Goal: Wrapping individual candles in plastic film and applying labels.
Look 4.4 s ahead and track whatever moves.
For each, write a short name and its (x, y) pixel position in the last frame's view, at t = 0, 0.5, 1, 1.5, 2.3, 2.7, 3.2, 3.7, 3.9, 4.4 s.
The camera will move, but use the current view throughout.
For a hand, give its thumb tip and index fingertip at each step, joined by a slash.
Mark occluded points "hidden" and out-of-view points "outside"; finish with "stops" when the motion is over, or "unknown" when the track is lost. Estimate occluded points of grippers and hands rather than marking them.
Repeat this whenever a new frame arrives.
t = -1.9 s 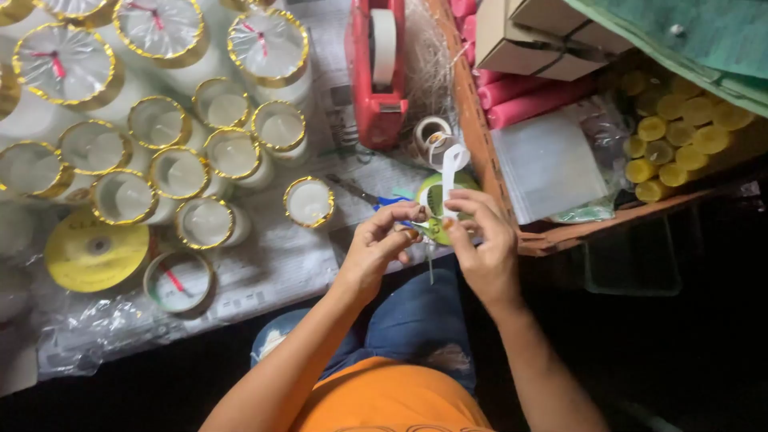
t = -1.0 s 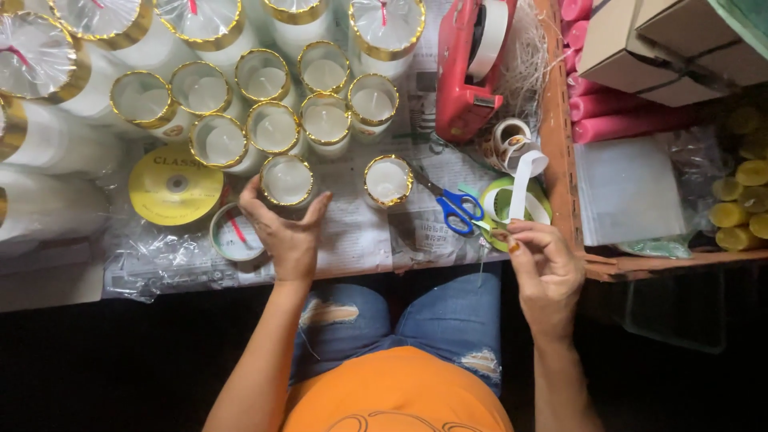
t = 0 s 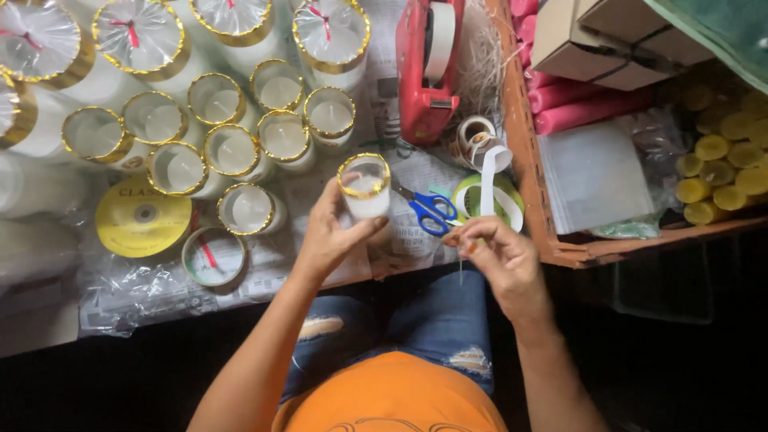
small gold-rimmed glass candle: (365, 188) (398, 224) (401, 218) (361, 175) (375, 173) stops
small portrait sticker: (451, 239) (408, 221) hidden hidden hidden hidden hidden hidden hidden hidden
plastic envelope of green label sheets: (714, 36) (714, 36) (714, 36) (714, 36) (714, 36) outside outside outside outside outside
left hand: (385, 222)/(358, 174) (378, 211)/(396, 191) (406, 229)/(400, 198) (373, 200)/(345, 154) (637, 119)/(661, 95) (708, 61)/(742, 31) outside outside outside outside
right hand: (470, 242)/(466, 241) (418, 213)/(417, 215) (410, 223)/(426, 192) (513, 172)/(501, 166) outside (755, 77)/outside outside outside outside (727, 106)/outside

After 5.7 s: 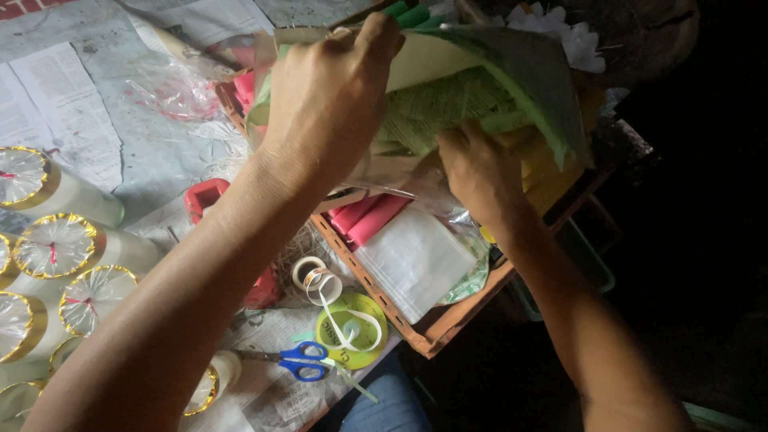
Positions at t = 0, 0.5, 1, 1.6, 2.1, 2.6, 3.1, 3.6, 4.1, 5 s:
plastic envelope of green label sheets: (444, 106) (439, 109) (440, 97) (442, 86) (438, 114) (434, 118) (424, 111) (412, 98) (416, 97) (418, 107)
left hand: (382, 53)/(377, 47) (364, 71)/(382, 56) (341, 41)/(359, 5) (367, 28)/(360, 23) (381, 71)/(394, 68) (378, 105)/(401, 82) (414, 168)/(441, 121) (404, 195)/(420, 149) (412, 147)/(410, 122) (421, 153)/(379, 160)
right hand: (453, 145)/(448, 143) (442, 110)/(450, 106) (472, 135)/(447, 117) (439, 149)/(437, 117) (464, 130)/(457, 110) (462, 115)/(470, 122) (459, 85)/(464, 95) (460, 63)/(471, 76) (472, 72)/(459, 69) (450, 100)/(446, 59)

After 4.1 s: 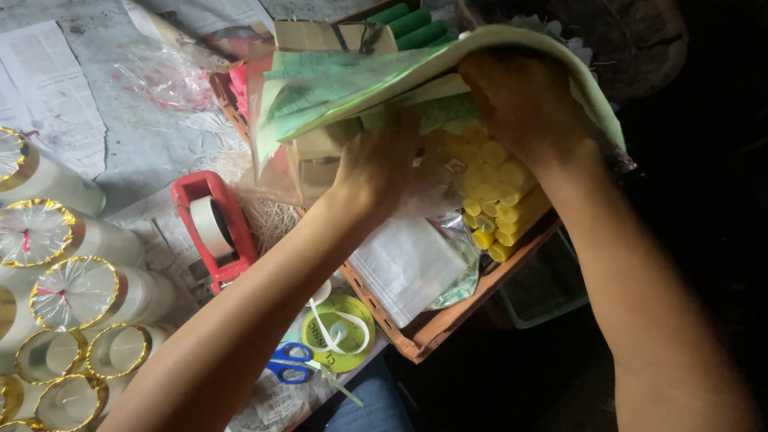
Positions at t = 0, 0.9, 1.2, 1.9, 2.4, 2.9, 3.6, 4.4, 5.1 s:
plastic envelope of green label sheets: (420, 102) (420, 110) (424, 145) (423, 183) stops
strip of green printed labels: hidden hidden (377, 270) (285, 420) outside (256, 430) (278, 407) (281, 407) (287, 401)
blue-handled scissors: (290, 362) (290, 362) (290, 362) (290, 362) (274, 364) (312, 369) (356, 410) (356, 402) (340, 381)
left hand: (412, 152)/(412, 126) (421, 158)/(379, 163) (346, 311)/(344, 297) outside/(211, 399) (247, 425)/(252, 428) (244, 417)/(248, 425) (274, 391)/(270, 399) (277, 392)/(275, 404) (292, 381)/(286, 397)
right hand: (477, 81)/(464, 76) (453, 107)/(451, 66) (464, 206)/(493, 221) (319, 382)/(318, 360) (305, 370)/(291, 362) (332, 378)/(319, 360) (372, 426)/(359, 413) (366, 417)/(354, 399) (350, 399)/(341, 382)

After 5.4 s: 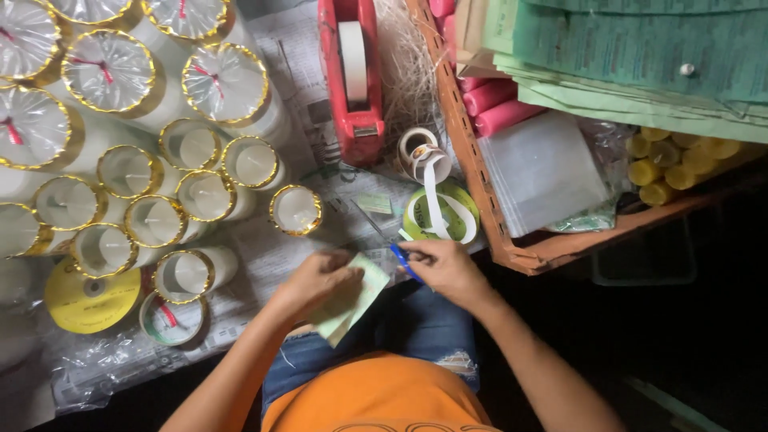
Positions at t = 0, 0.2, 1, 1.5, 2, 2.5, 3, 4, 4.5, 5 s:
plastic envelope of green label sheets: (630, 62) (630, 62) (630, 62) (630, 62) outside outside outside (659, 43) stops
strip of green printed labels: (352, 298) (329, 323) (469, 251) (677, 235) (692, 204) outside hidden hidden hidden hidden
blue-handled scissors: (395, 250) (380, 243) (376, 228) stops
left hand: (355, 276)/(354, 285) (334, 298)/(333, 306) (462, 218)/(469, 214) (618, 154)/(686, 19) (640, 67)/(635, 62) (748, 2)/outside outside (680, 146)/(724, 28) (337, 335)/(347, 322) (345, 291)/(353, 277)
right hand: (408, 264)/(399, 244) (386, 258)/(386, 240) (537, 259)/(494, 223) (696, 238)/(704, 218) (722, 225)/(713, 196) outside (732, 20)/(697, 54) (585, 219)/(578, 186) (370, 207)/(371, 183) (398, 194)/(394, 201)

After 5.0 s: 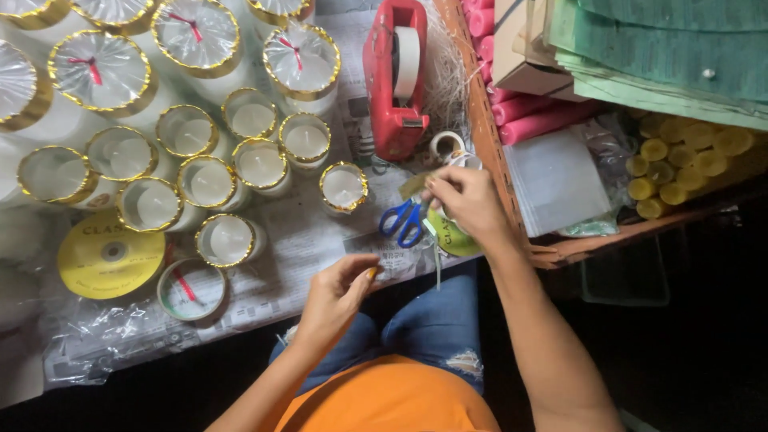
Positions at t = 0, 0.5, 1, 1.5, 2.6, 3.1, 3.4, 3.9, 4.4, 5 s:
small gold-rimmed glass candle: (343, 188) (343, 188) (342, 191) (364, 221) (349, 215) (338, 216) (341, 208) (361, 214) (363, 221) (343, 218)
small portrait sticker: hidden hidden hidden (358, 217) (352, 218) (342, 217) (345, 209) (369, 216) (354, 212) (338, 222)
small green paper label: (414, 186) (422, 233) (424, 263) (415, 256) (354, 240) (341, 242) (346, 236) (364, 243) (362, 234) (367, 228)
left hand: (372, 272)/(379, 260) (402, 244)/(405, 245) (350, 220)/(317, 179) (369, 240)/(365, 210) (367, 249)/(351, 209) (358, 248)/(342, 208) (364, 246)/(345, 203) (376, 249)/(359, 207) (354, 250)/(369, 216) (357, 251)/(334, 207)
right hand: (428, 184)/(424, 191) (431, 230)/(430, 230) (438, 254)/(436, 249) (428, 246)/(430, 240) (419, 122)/(421, 118) (417, 143)/(416, 144) (395, 184)/(393, 187) (388, 238)/(401, 234) (406, 221)/(408, 202) (421, 113)/(418, 109)

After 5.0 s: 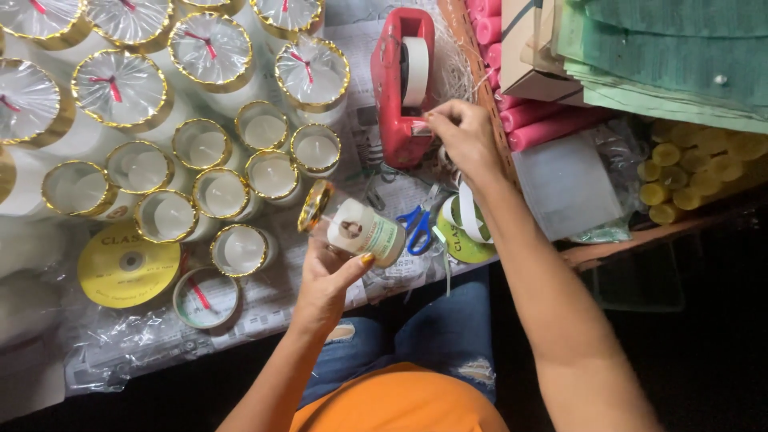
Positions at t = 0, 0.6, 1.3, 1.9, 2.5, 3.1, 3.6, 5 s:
small gold-rimmed glass candle: (354, 224) (345, 215) (356, 229) (341, 234) (359, 202) (366, 201) stops
small portrait sticker: (349, 228) (346, 222) (377, 237) (337, 229) hidden hidden hidden hidden
small green paper label: (380, 238) (375, 214) (390, 222) (367, 230) hidden hidden hidden hidden
green-printed packet of plastic film: (602, 232) (602, 232) (602, 232) (602, 232) (602, 232) (611, 231) (678, 236) (652, 217)
left hand: (368, 258)/(345, 213) (379, 243)/(349, 203) (388, 248)/(342, 199) (351, 240)/(330, 222) (374, 226)/(348, 182) (368, 295)/(365, 269) (549, 251)/(582, 226) (594, 231)/(577, 207)
right hand: (431, 119)/(428, 115) (416, 199)/(414, 199) (391, 234)/(395, 244) (364, 254)/(387, 250) (470, 274)/(470, 275) (612, 230)/(622, 231) (750, 223)/(740, 216) (740, 206)/(733, 215)

